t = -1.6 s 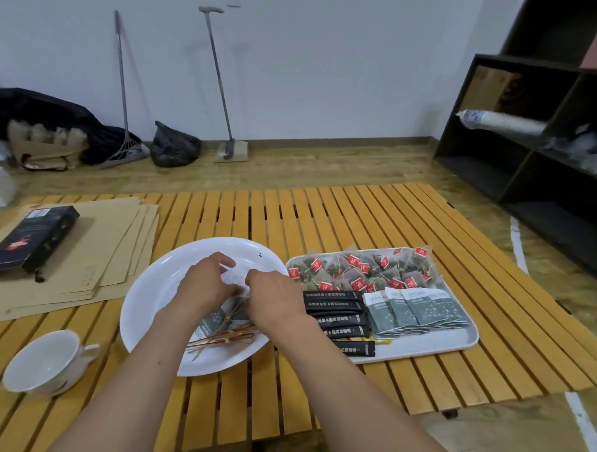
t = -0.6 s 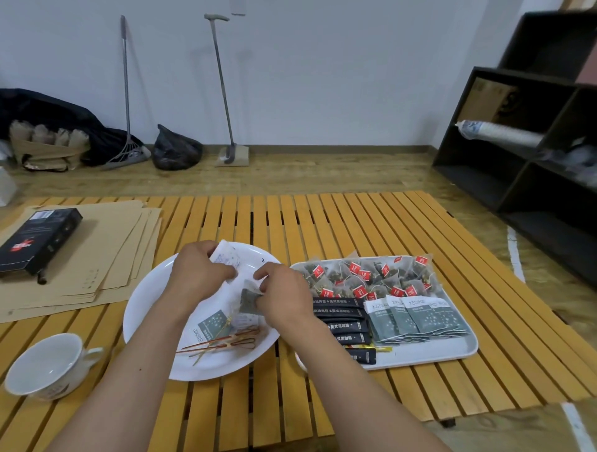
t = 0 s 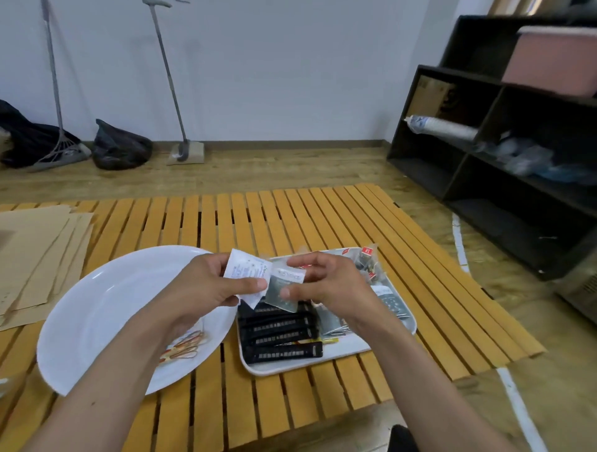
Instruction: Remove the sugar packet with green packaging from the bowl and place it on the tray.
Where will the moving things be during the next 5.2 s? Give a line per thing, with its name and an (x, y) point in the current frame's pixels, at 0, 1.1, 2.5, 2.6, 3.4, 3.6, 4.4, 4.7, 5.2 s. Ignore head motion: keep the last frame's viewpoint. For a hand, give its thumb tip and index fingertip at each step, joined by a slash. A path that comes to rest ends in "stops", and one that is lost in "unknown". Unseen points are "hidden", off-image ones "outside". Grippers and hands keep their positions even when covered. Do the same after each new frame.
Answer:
green and white sugar packet: (283, 289) (352, 303) hidden hidden hidden hidden hidden hidden hidden
green and white sugar packet: hidden hidden (312, 296) (310, 297) (331, 301) (331, 304) (328, 306) (328, 306) hidden
green and white sugar packet: (247, 275) (278, 281) hidden hidden (298, 285) (295, 283) (354, 292) (351, 301) hidden
left hand: (267, 281)/(264, 268) (281, 278)/(287, 274) (291, 302)/(299, 296) (296, 300)/(308, 290) (288, 279)/(296, 273) (295, 283)/(289, 259) (289, 279)/(287, 271) (287, 284)/(285, 276) (238, 287)/(234, 280)
right hand: (284, 299)/(290, 269) (360, 296)/(369, 292) (321, 290)/(323, 283) (322, 291)/(319, 282) (344, 303)/(347, 301) (343, 307)/(350, 302) (362, 285)/(368, 287) (353, 293)/(362, 289) (294, 285)/(297, 285)

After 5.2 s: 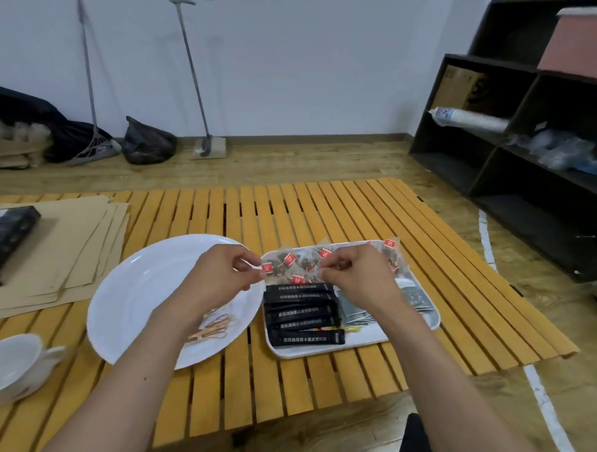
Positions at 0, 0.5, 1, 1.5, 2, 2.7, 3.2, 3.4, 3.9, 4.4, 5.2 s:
green and white sugar packet: (186, 317) (183, 317) (187, 303) (182, 259) (249, 270) (322, 260) (338, 273) (339, 270) (358, 283) (406, 260) (365, 289)
green and white sugar packet: hidden hidden hidden (230, 258) (279, 266) (355, 250) (391, 287) (392, 289) hidden hidden hidden
left hand: (265, 274)/(261, 267) (183, 332)/(189, 302) (193, 311)/(192, 301) (186, 260)/(188, 252) (270, 284)/(275, 260) (325, 257)/(321, 250) (326, 274)/(325, 260) (326, 271)/(328, 256) (342, 289)/(336, 268) (330, 270)/(323, 262) (247, 283)/(238, 271)
right hand: (318, 274)/(321, 273) (230, 298)/(210, 285) (237, 293)/(221, 273) (239, 261)/(233, 246) (272, 257)/(276, 250) (366, 253)/(369, 251) (400, 285)/(407, 286) (398, 288)/(403, 282) (348, 277)/(348, 270) (389, 263)/(398, 260) (366, 262)/(366, 260)

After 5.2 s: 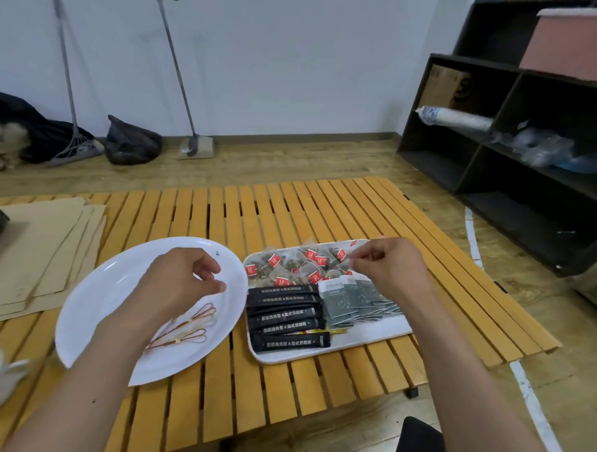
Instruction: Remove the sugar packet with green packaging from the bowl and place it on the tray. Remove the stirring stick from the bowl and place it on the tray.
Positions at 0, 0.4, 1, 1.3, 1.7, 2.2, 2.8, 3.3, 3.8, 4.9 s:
bunch of thin looped stirring sticks: (182, 330) (175, 332) (182, 307) (240, 282) (281, 293) (297, 305) (310, 337) (318, 338) (318, 305) (353, 315)
left hand: (228, 286)/(218, 274) (174, 362)/(171, 309) (155, 320)/(171, 318) (218, 296)/(232, 298) (265, 309)/(271, 317) (277, 303)/(273, 315) (271, 297)/(267, 306) (297, 312)/(292, 319) (321, 313)/(319, 319) (378, 322)/(368, 313)
right hand: (350, 262)/(351, 260) (227, 290)/(222, 283) (233, 285)/(227, 285) (275, 275)/(276, 261) (314, 290)/(310, 283) (333, 312)/(337, 313) (347, 332)/(344, 333) (364, 338)/(361, 333) (361, 303)/(367, 298) (389, 308)/(392, 302)

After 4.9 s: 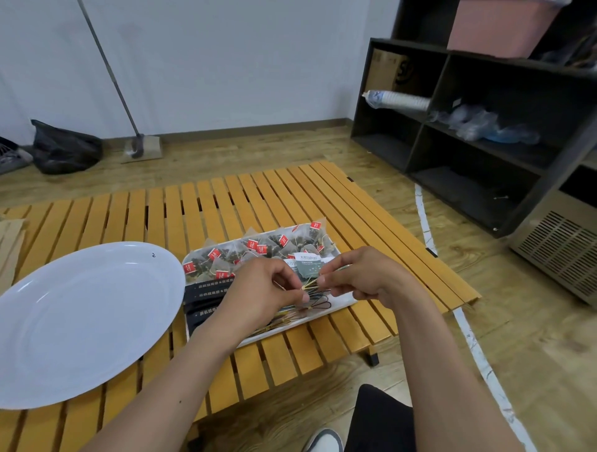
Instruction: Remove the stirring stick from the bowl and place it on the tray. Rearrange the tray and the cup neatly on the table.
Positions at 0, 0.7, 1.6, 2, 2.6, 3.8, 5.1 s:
bunch of thin looped stirring sticks: (306, 298) (306, 309) (290, 202) stops
white rectangular tray of tea bags and packets: (269, 284) (269, 284) (269, 288) (278, 247) (279, 185) (269, 184) (269, 184)
white teacup: outside outside outside outside outside outside (167, 190)
left hand: (310, 299)/(299, 292) (289, 302)/(282, 300) (240, 343)/(207, 318) (251, 290)/(226, 272) (254, 206)/(239, 198) (45, 290)/(36, 264) (169, 199)/(146, 167)
right hand: (321, 285)/(324, 279) (358, 292)/(359, 293) (324, 315)/(349, 278) (324, 273)/(346, 250) (314, 202)/(327, 192) (95, 291)/(103, 275) (185, 184)/(183, 186)

